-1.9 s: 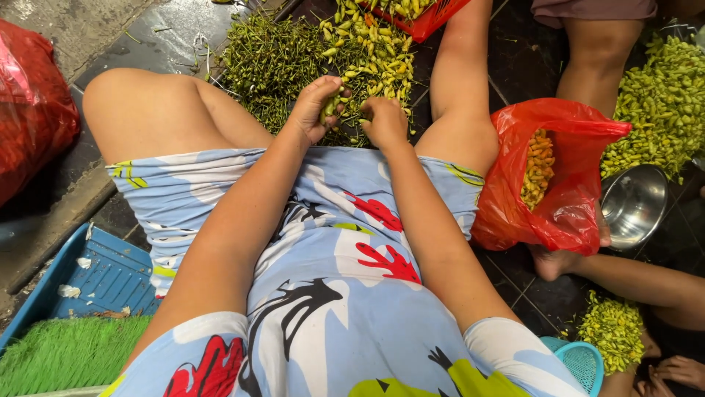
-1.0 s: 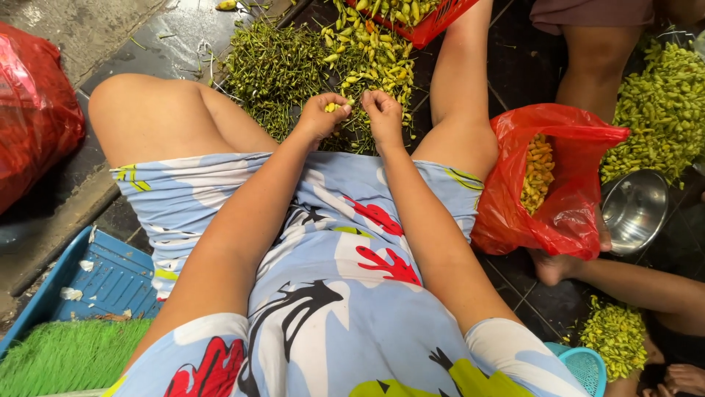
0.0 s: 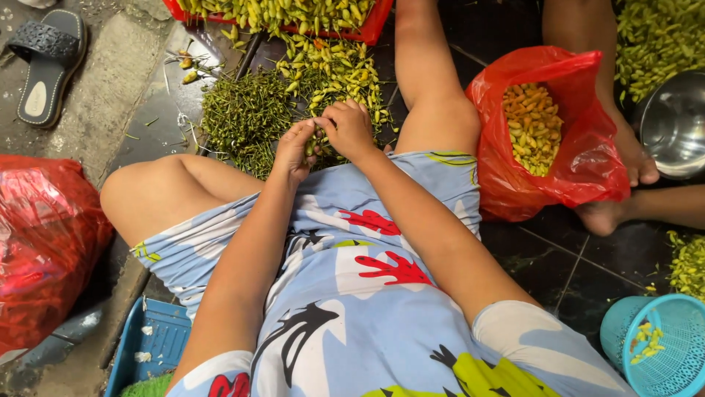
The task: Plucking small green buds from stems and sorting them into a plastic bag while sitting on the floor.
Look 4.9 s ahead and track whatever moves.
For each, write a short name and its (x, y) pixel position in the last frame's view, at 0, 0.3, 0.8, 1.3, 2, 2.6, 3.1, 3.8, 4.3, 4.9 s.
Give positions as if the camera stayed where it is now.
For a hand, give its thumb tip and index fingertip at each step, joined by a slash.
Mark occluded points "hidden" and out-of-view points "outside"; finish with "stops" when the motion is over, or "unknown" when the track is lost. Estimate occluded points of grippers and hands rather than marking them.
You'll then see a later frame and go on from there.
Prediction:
handful of small green chili buds: (313, 143) (314, 141) (479, 133) hidden hidden hidden hidden hidden hidden hidden
left hand: (309, 121)/(314, 123) (314, 119)/(315, 122) (492, 105)/(492, 106) (438, 100)/(446, 87) (298, 132)/(297, 130) (318, 135)/(320, 132) (312, 125)/(310, 121) (316, 114)/(317, 113) (312, 114)/(312, 107) (317, 119)/(311, 111)
right hand: (313, 118)/(325, 126) (324, 105)/(321, 125) (344, 88)/(346, 90) (365, 76)/(367, 72) (315, 127)/(316, 114) (335, 93)/(329, 99) (339, 128)/(347, 127) (323, 107)/(322, 110) (335, 104)/(331, 97) (321, 116)/(326, 117)

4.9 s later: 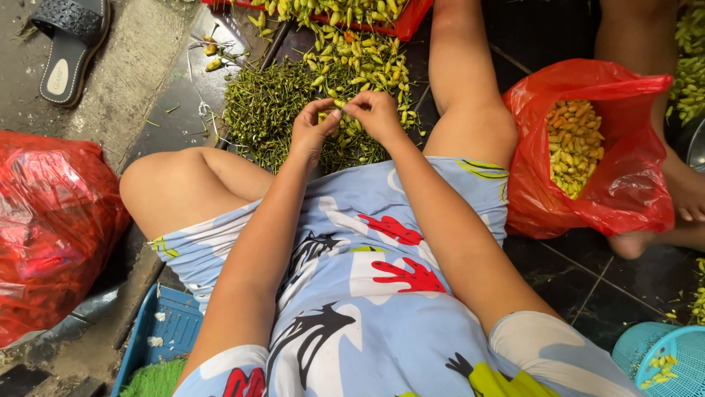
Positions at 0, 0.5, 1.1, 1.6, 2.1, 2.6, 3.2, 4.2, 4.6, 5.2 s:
handful of small green chili buds: (329, 111) (332, 115) (332, 113) (325, 104) (325, 117) (331, 116) (317, 108) (297, 106) (262, 91) (317, 110)
left hand: (338, 113)/(333, 103) (338, 112)/(337, 108) (345, 112)/(339, 106) (330, 101)/(332, 104) (328, 101)/(325, 101) (350, 114)/(346, 111) (331, 103)/(328, 97) (298, 80)/(298, 88) (278, 83)/(271, 72) (339, 115)/(332, 98)
right hand: (343, 109)/(348, 111) (343, 106)/(344, 111) (343, 93)/(342, 90) (337, 107)/(339, 114) (362, 112)/(365, 106) (347, 96)/(345, 104) (350, 107)/(352, 106) (355, 115)/(352, 114) (348, 132)/(345, 125) (343, 105)/(346, 102)

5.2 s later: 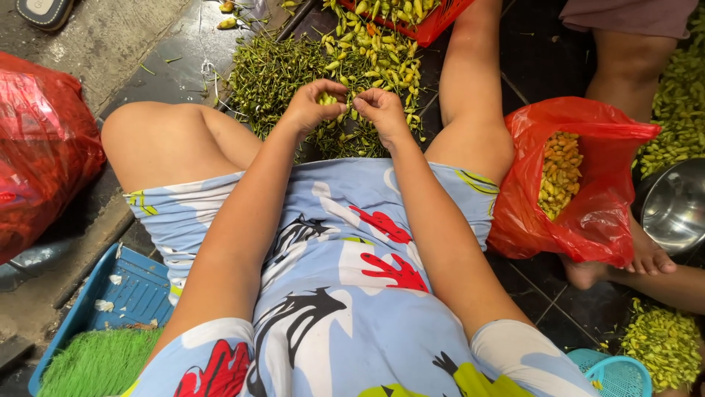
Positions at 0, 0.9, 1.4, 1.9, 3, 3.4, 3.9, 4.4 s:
handful of small green chili buds: (327, 99) (286, 70) (291, 71) (327, 100) (336, 102) (336, 102) (325, 100) (337, 103)
left hand: (347, 109)/(344, 91) (288, 47)/(291, 47) (315, 76)/(307, 63) (344, 98)/(343, 99) (356, 106)/(349, 97) (356, 108)/(353, 102) (345, 94)/(338, 91) (358, 108)/(354, 100)
right hand: (353, 101)/(356, 100) (309, 119)/(311, 108) (331, 103)/(332, 98) (351, 110)/(350, 114) (357, 100)/(362, 96) (377, 80)/(376, 88) (361, 111)/(367, 98) (360, 92)/(361, 96)

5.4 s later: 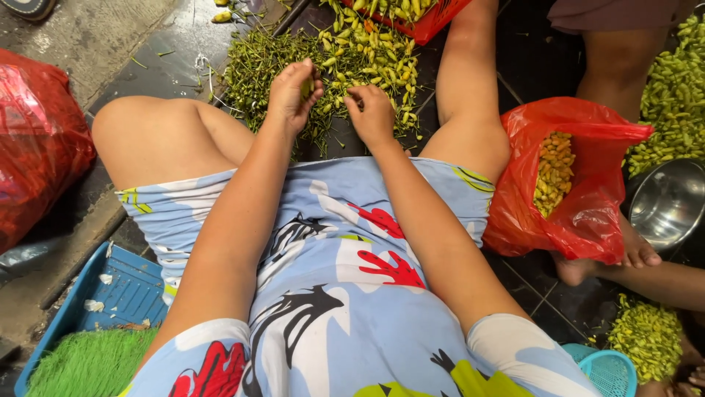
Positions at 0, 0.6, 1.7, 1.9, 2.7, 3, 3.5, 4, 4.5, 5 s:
handful of small green chili buds: (307, 86) (332, 115) (315, 99) (319, 100) (325, 105) (317, 93) (332, 94) (321, 90) (329, 97) (323, 95)
left hand: (309, 61)/(310, 69) (347, 98)/(346, 99) (317, 77)/(319, 82) (321, 80)/(321, 85) (334, 83)/(333, 84) (331, 87)/(328, 88) (344, 93)/(339, 92) (325, 73)/(327, 76) (343, 89)/(346, 95) (319, 67)/(326, 75)
right hand: (347, 99)/(350, 91) (347, 95)/(348, 96) (344, 112)/(345, 103) (343, 112)/(347, 107) (354, 84)/(351, 100) (339, 118)/(342, 109) (343, 92)/(343, 90) (332, 118)/(329, 107) (344, 95)/(351, 103) (379, 125)/(404, 108)

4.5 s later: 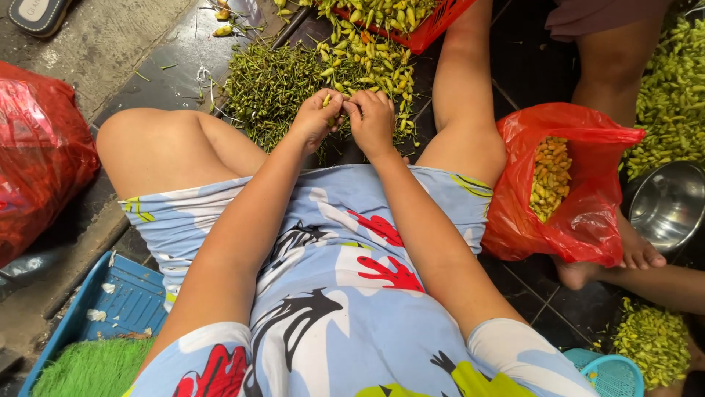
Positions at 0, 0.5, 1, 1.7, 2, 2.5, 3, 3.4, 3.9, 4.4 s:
handful of small green chili buds: (327, 104) (321, 101) (313, 103) (327, 105) (324, 100) (322, 104) (334, 108) (380, 129) hidden hidden
left hand: (341, 95)/(344, 101) (316, 74)/(324, 82) (311, 76)/(318, 84) (344, 100)/(341, 99) (343, 97)/(341, 95) (340, 98)/(337, 96) (351, 107)/(348, 108) (388, 106)/(391, 110) (626, 161)/(602, 154) (374, 147)/(365, 150)
right hand: (342, 101)/(348, 109) (377, 130)/(401, 114) (368, 96)/(362, 99) (348, 96)/(348, 94) (364, 92)/(358, 98) (353, 103)/(354, 112) (358, 97)/(352, 113) (370, 93)/(377, 84) (410, 87)/(414, 79) (375, 135)/(394, 110)

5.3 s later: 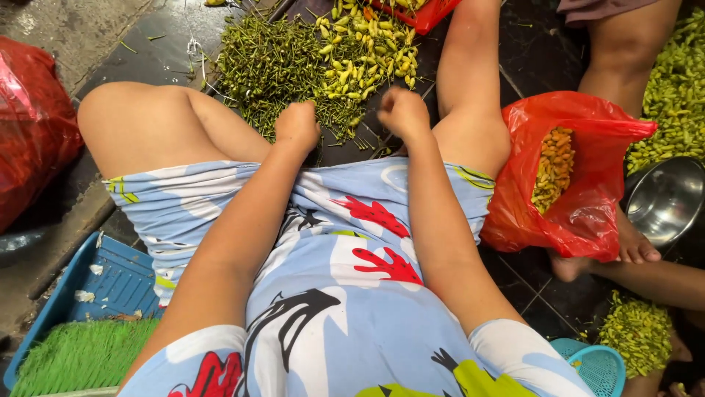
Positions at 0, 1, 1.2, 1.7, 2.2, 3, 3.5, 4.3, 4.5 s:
left hand: (313, 123)/(307, 115) (303, 147)/(298, 150) (307, 141)/(306, 145) (348, 159)/(316, 163) (329, 116)/(315, 104) (309, 83)/(308, 75) (308, 106)/(310, 102) (336, 93)/(336, 86) (333, 94)/(332, 89)
right hand: (383, 116)/(385, 109) (372, 151)/(398, 143) (384, 150)/(389, 149) (359, 148)/(380, 149) (367, 111)/(357, 109) (358, 70)/(356, 56) (351, 80)/(350, 73) (338, 85)/(341, 81) (341, 80)/(342, 88)

